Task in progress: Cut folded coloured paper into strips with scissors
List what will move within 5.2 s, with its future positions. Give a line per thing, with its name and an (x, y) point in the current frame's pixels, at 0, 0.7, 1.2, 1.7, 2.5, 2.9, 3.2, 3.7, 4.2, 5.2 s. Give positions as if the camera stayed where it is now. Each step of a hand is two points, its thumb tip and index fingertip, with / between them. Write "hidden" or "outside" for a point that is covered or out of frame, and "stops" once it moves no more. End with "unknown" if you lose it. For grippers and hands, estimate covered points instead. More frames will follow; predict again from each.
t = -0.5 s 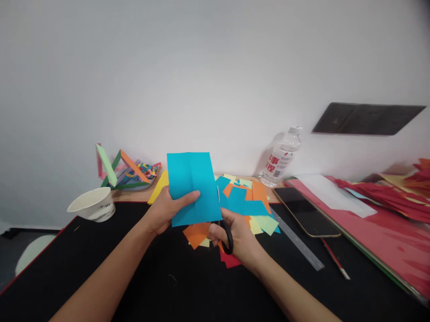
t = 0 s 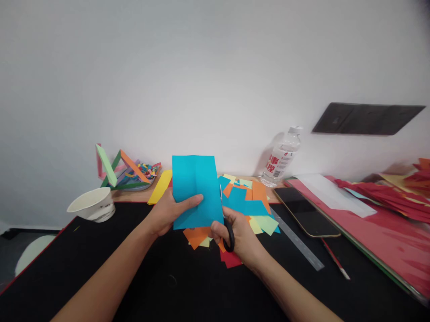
creased blue paper sheet: (196, 191) (196, 191) (196, 190) (189, 183) (190, 190) (195, 186) (174, 174) (190, 182) stops
black-handled scissors: (225, 221) (226, 220) (226, 217) (224, 218) (230, 211) (234, 209) (214, 228) (209, 236) stops
left hand: (205, 194)/(202, 180) (204, 195)/(201, 182) (203, 194)/(201, 183) (199, 186)/(195, 180) (192, 180)/(189, 180) (204, 191)/(205, 189) (188, 178)/(182, 177) (200, 186)/(196, 185) stops
right hand: (208, 219)/(213, 225) (210, 217)/(215, 228) (211, 214)/(216, 225) (206, 216)/(212, 218) (211, 211)/(218, 210) (216, 206)/(222, 206) (195, 240)/(202, 231) (192, 252)/(195, 236) (191, 255)/(197, 236) (189, 257)/(196, 235)

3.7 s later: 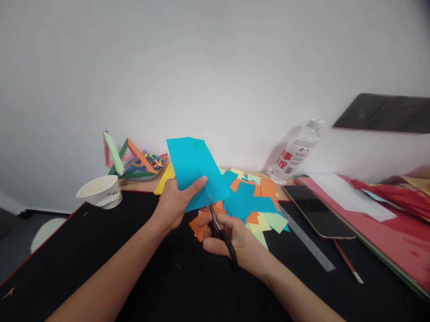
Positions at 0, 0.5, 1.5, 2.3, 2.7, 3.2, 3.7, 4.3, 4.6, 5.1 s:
creased blue paper sheet: (198, 173) (199, 173) (198, 174) (198, 174) (198, 174) (196, 174) (196, 180) stops
left hand: (209, 178)/(205, 176) (211, 179)/(205, 179) (210, 178)/(205, 180) (210, 178)/(205, 178) (210, 178)/(207, 179) (208, 177)/(204, 176) (204, 174)/(199, 170) stops
right hand: (201, 244)/(202, 229) (200, 248)/(204, 228) (197, 249)/(203, 227) (198, 245)/(206, 230) (198, 239)/(206, 231) (198, 240)/(207, 234) (196, 252)/(201, 233) (197, 247)/(203, 234) (197, 244)/(206, 236) (196, 243)/(207, 237)

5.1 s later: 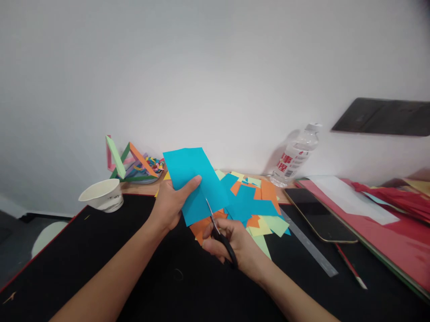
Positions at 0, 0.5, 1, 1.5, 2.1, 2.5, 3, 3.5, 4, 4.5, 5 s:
creased blue paper sheet: (196, 184) (200, 188) (200, 188) (200, 188) (200, 188) (200, 188) (205, 191) (201, 193) stops
left hand: (203, 176)/(197, 174) (208, 180)/(204, 182) (208, 180)/(203, 182) (207, 180)/(202, 185) (208, 180)/(201, 186) (207, 180)/(200, 188) (212, 184)/(210, 181) (204, 177)/(199, 173) (206, 178)/(202, 179) (206, 179)/(201, 181) (205, 179)/(199, 183)
right hand: (197, 246)/(207, 241) (198, 253)/(208, 239) (198, 247)/(203, 236) (198, 245)/(206, 239) (198, 244)/(207, 240) (199, 238)/(209, 241) (199, 245)/(213, 246) (197, 255)/(214, 248) (198, 251)/(213, 248) (197, 251)/(214, 249) (195, 249)/(216, 257)

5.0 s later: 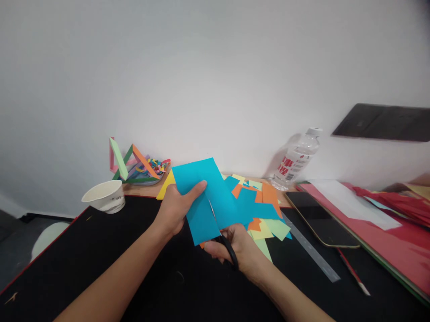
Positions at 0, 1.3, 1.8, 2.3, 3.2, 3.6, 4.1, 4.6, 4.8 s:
creased blue paper sheet: (205, 198) (205, 200) (201, 180) (221, 185) (229, 220) (221, 214) (212, 195) (189, 171) (184, 170)
black-handled scissors: (221, 235) (221, 235) (230, 221) (252, 207) (252, 207) (255, 207) (247, 210) (232, 219) (221, 231)
left hand: (208, 181)/(202, 185) (209, 181)/(203, 185) (197, 171)/(193, 175) (165, 155)/(206, 170) (200, 177)/(218, 204) (226, 220)/(230, 216) (219, 196)/(217, 193) (198, 174)/(193, 173) (193, 169)/(188, 169)
right hand: (197, 251)/(218, 259) (199, 244)/(210, 250) (211, 223)/(217, 216) (236, 203)/(241, 201) (238, 205)/(242, 197) (241, 203)/(247, 195) (228, 207)/(235, 198) (213, 221)/(218, 213) (202, 250)/(207, 231)

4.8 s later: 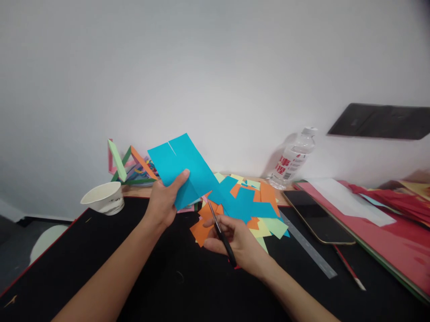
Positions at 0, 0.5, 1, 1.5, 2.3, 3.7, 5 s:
creased blue paper sheet: (182, 171) (195, 178) (199, 180) (198, 180) (199, 181) stops
left hand: (191, 170)/(186, 170) (206, 179)/(201, 179) (207, 182)/(202, 180) (207, 181)/(202, 179) (206, 182)/(200, 188) (206, 182)/(200, 186) (211, 185)/(204, 186)
right hand: (201, 250)/(206, 231) (200, 249)/(202, 233) (201, 253)/(202, 234) (201, 256)/(206, 235) (199, 258)/(206, 234) (197, 249)/(206, 240) (198, 250)/(205, 236)

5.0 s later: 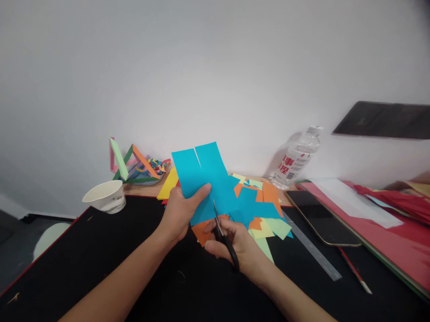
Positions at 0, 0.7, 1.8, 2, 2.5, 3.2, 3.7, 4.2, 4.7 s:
creased blue paper sheet: (204, 182) (204, 183) (203, 183) (203, 183) (202, 187) (208, 192) (207, 192) (207, 192) (194, 186)
left hand: (213, 184)/(207, 185) (211, 181)/(206, 180) (211, 182)/(203, 186) (211, 182)/(204, 186) (207, 180)/(203, 183) (214, 185)/(210, 181) (213, 184)/(210, 181) (213, 185)/(209, 182) (193, 172)/(189, 174)
right hand: (201, 250)/(207, 236) (201, 245)/(208, 239) (203, 237)/(210, 242) (204, 236)/(210, 242) (199, 255)/(206, 236) (201, 248)/(217, 247) (200, 244)/(216, 253) (204, 236)/(211, 249) (201, 264)/(209, 243)

